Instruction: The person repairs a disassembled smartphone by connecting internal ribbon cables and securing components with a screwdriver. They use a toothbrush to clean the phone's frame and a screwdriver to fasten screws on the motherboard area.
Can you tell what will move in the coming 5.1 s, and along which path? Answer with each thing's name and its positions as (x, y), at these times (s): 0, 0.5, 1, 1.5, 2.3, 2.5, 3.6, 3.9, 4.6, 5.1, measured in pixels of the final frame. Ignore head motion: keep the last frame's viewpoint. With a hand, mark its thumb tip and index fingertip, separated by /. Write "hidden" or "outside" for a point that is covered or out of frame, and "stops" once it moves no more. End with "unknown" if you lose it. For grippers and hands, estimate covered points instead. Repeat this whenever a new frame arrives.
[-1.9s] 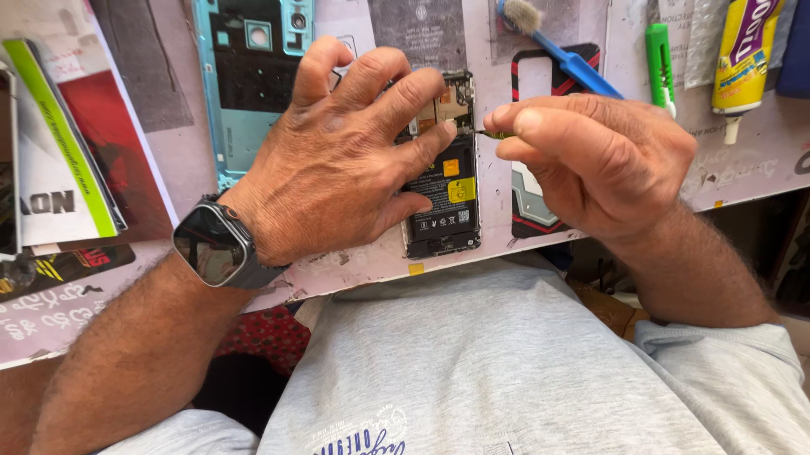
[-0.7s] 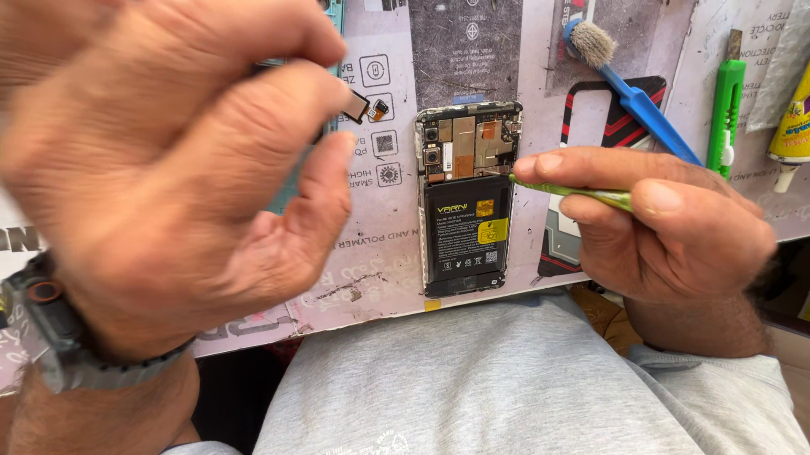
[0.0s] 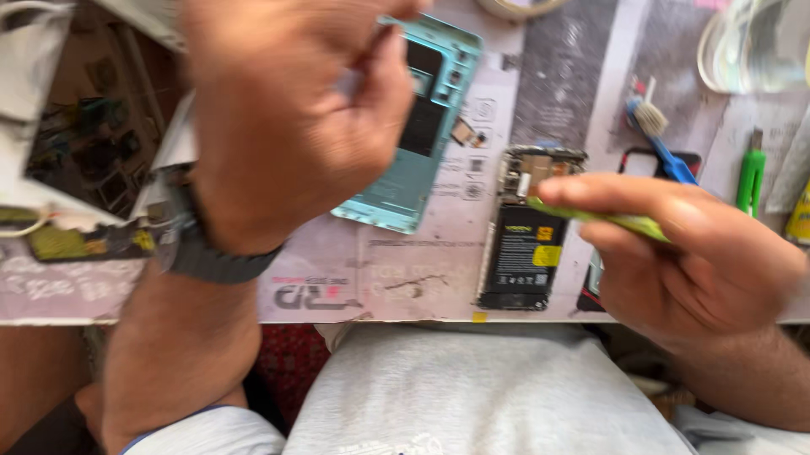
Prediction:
yellow-green precision screwdriver: (601, 220) (450, 155) (574, 162) (639, 134) (684, 148) (673, 167) (665, 149) (686, 196) (653, 210) (645, 207)
left hand: (344, 59)/(385, 40) (385, 8)/outside (417, 126)/(435, 111) (472, 166)/(475, 138) (487, 159)/(490, 146) (494, 170)/(494, 154) (504, 159)/(498, 137) (492, 131)/(502, 120) (500, 206)/(526, 168) (502, 199)/(528, 171)
right hand: (631, 231)/(592, 205) (435, 155)/(457, 117) (573, 172)/(663, 119) (643, 151)/(759, 72) (680, 170)/outside (679, 191)/outside (663, 173)/outside (670, 201)/(748, 139) (632, 220)/(712, 188) (625, 219)/(700, 183)

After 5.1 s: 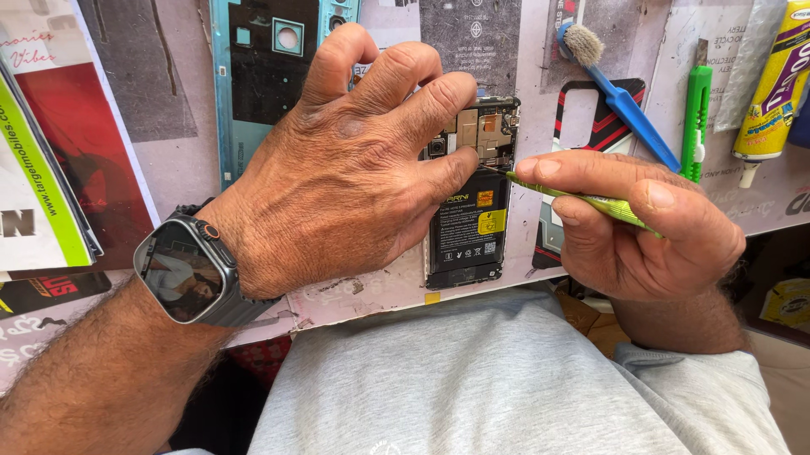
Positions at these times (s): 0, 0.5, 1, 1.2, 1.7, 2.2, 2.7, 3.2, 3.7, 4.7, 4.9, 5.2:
yellow-green precision screwdriver: (586, 200) (584, 200) (544, 200) (543, 200) (541, 201) (554, 195) (562, 200) (562, 203) (548, 200) (521, 192) hidden hidden
left hand: (436, 195)/(459, 161) (428, 180)/(456, 160) (425, 212)/(461, 159) (430, 215)/(465, 158) (427, 216)/(463, 143) (425, 218)/(462, 145) (429, 216)/(469, 141) (429, 216)/(466, 140) (431, 212)/(469, 139) (427, 211)/(466, 138) (427, 208)/(460, 142) (425, 211)/(461, 144)
right hand: (567, 208)/(643, 175) (565, 205)/(635, 170) (536, 234)/(567, 206) (526, 233)/(556, 222) (543, 226)/(556, 211) (539, 221)/(557, 207) (551, 214)/(575, 207) (545, 228)/(557, 207) (547, 233)/(553, 218) (530, 207)/(547, 195) (538, 196)/(548, 200) (545, 203)/(544, 213)

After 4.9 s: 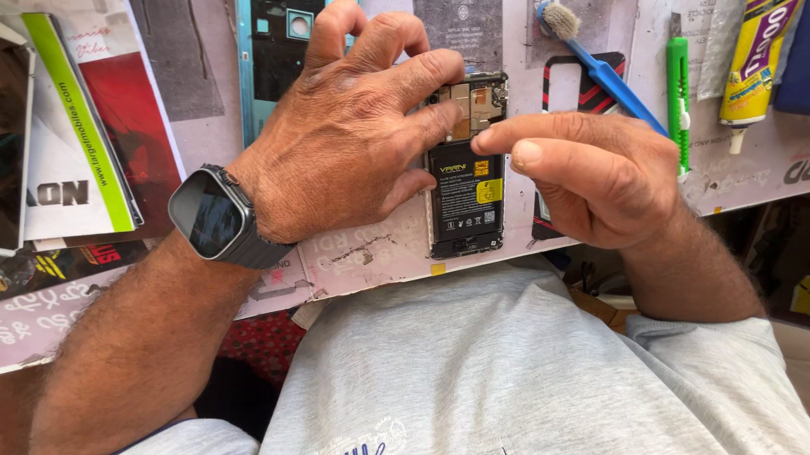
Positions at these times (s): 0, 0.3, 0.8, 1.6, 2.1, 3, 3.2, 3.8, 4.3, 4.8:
yellow-green precision screwdriver: hidden hidden hidden (587, 134) (571, 131) hidden hidden (665, 29) (684, 69) (684, 69)
small square component with orange ribbon cable: hidden hidden hidden hidden hidden hidden hidden hidden (370, 84) (334, 50)
teal phone back cover: (281, 63) (281, 63) (281, 63) (281, 63) (281, 63) (281, 63) (281, 63) (281, 63) (281, 63) (229, 33)
left hand: (426, 179)/(453, 113) (425, 182)/(453, 114) (424, 180)/(450, 113) (434, 202)/(470, 124) (430, 203)/(472, 125) (421, 204)/(474, 127) (423, 200)/(474, 125) (357, 131)/(370, 42) (288, 164)/(191, 109) (300, 148)/(137, 36)
right hand: (523, 151)/(527, 146) (529, 156)/(523, 157) (522, 148)/(518, 146) (587, 147)/(624, 90) (562, 144)/(605, 96) (560, 136)/(579, 130) (558, 133)/(582, 124) (668, 86)/(677, 99) (497, 162)/(527, 120) (340, 62)/(352, 9)

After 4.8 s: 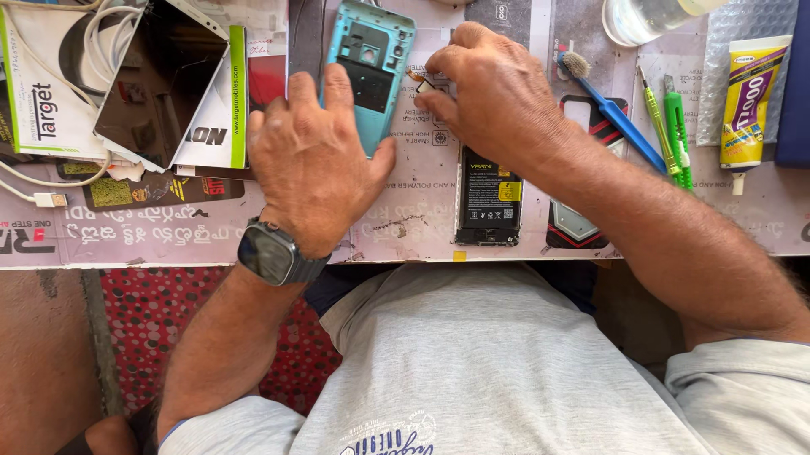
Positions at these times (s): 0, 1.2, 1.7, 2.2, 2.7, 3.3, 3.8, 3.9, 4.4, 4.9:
small square component with orange ribbon cable: (421, 83) (420, 87) (421, 92) (421, 97) (458, 98) hidden hidden hidden (558, 162) (516, 137)
teal phone back cover: (363, 83) (354, 84) (359, 81) (355, 78) (360, 95) (366, 114) stops
left hand: (390, 145)/(328, 70) (384, 90)/(395, 52) (383, 75)/(407, 65) (398, 93)/(406, 85) (434, 101)/(440, 98) (500, 237)/(456, 165) (501, 195)/(448, 150) (498, 186)/(471, 171) (500, 182)/(497, 156) (485, 172)/(484, 129)
right hand: (422, 96)/(433, 70) (436, 100)/(428, 75) (432, 97)/(422, 62) (430, 107)/(421, 51) (459, 104)/(460, 82) (564, 222)/(560, 222) (550, 252)/(540, 257) (549, 252)/(541, 257) (562, 170)/(553, 157) (521, 151)/(518, 137)

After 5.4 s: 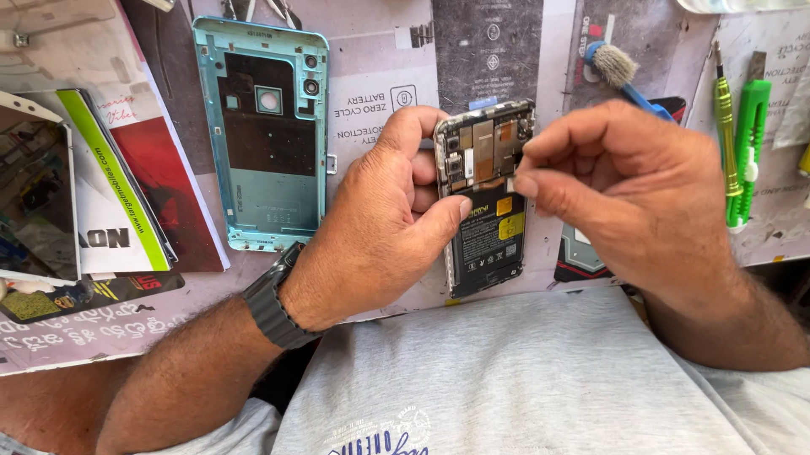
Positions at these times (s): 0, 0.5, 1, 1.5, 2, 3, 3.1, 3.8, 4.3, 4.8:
opened smartphone with exposed battery: (483, 200) (481, 209) (481, 212) (481, 212) (480, 213) stops
small square component with orange ribbon cable: (510, 182) (499, 191) (490, 193) (488, 191) (487, 193) (486, 193) (486, 194) (486, 198) stops
left hand: (464, 200)/(461, 134) (445, 211)/(463, 116) (439, 201)/(456, 109) (435, 199)/(451, 106) (435, 199)/(448, 103) (430, 200)/(441, 99) (428, 201)/(439, 98) (431, 202)/(441, 99) (436, 200)/(441, 100) (444, 201)/(441, 101)
right hand: (529, 179)/(536, 149) (518, 186)/(533, 155) (510, 183)/(530, 150) (506, 183)/(529, 150) (504, 184)/(529, 150) stops

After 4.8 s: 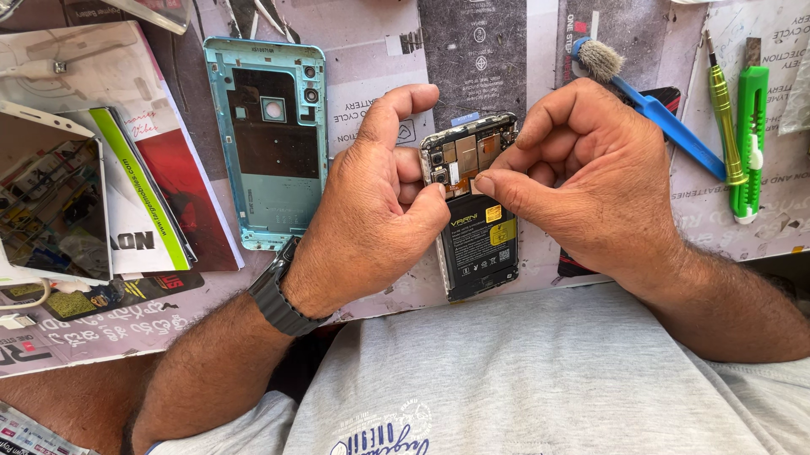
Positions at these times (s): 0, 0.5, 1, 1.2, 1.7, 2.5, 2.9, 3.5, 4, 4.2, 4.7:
opened smartphone with exposed battery: (473, 205) (472, 205) (476, 190) (476, 189) (479, 195) (481, 199) (480, 204) (481, 218) (494, 221) (497, 225) (479, 222)
left hand: (436, 190)/(431, 91) (435, 190)/(424, 93) (436, 183)/(417, 71) (437, 183)/(418, 74) (422, 191)/(413, 78) (435, 186)/(419, 87) (436, 187)/(421, 92) (432, 190)/(419, 98) (440, 195)/(422, 95) (447, 199)/(429, 98) (420, 209)/(390, 115)
right hand: (493, 175)/(524, 145) (500, 175)/(542, 131) (481, 200)/(507, 77) (483, 191)/(504, 73) (488, 187)/(496, 84) (477, 181)/(493, 95) (478, 183)/(491, 99) (505, 207)/(492, 101) (509, 219)/(497, 151) (500, 215)/(500, 159) (507, 238)/(487, 194)

